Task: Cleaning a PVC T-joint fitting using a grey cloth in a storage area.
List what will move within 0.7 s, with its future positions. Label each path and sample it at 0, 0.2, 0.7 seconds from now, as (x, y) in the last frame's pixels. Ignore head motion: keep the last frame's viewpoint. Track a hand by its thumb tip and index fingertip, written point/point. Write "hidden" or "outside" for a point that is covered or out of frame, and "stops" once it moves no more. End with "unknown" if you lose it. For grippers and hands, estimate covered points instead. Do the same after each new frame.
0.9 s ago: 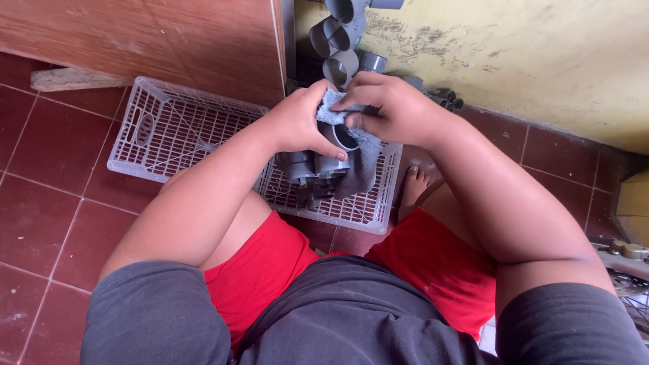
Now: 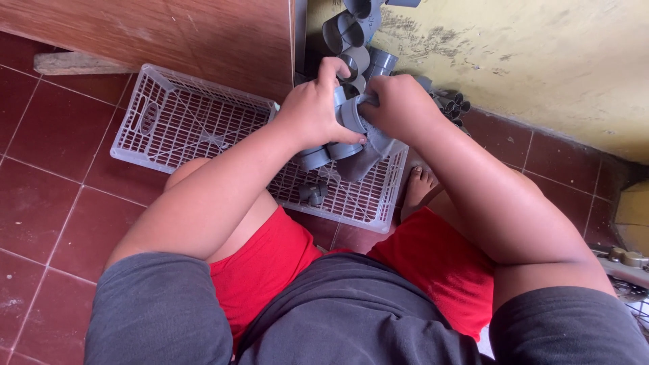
left hand: (361, 144)/(343, 77) (359, 149)/(356, 90) (363, 154)/(346, 93)
right hand: (368, 106)/(382, 108) (370, 122)/(386, 122) (353, 122)/(352, 107)

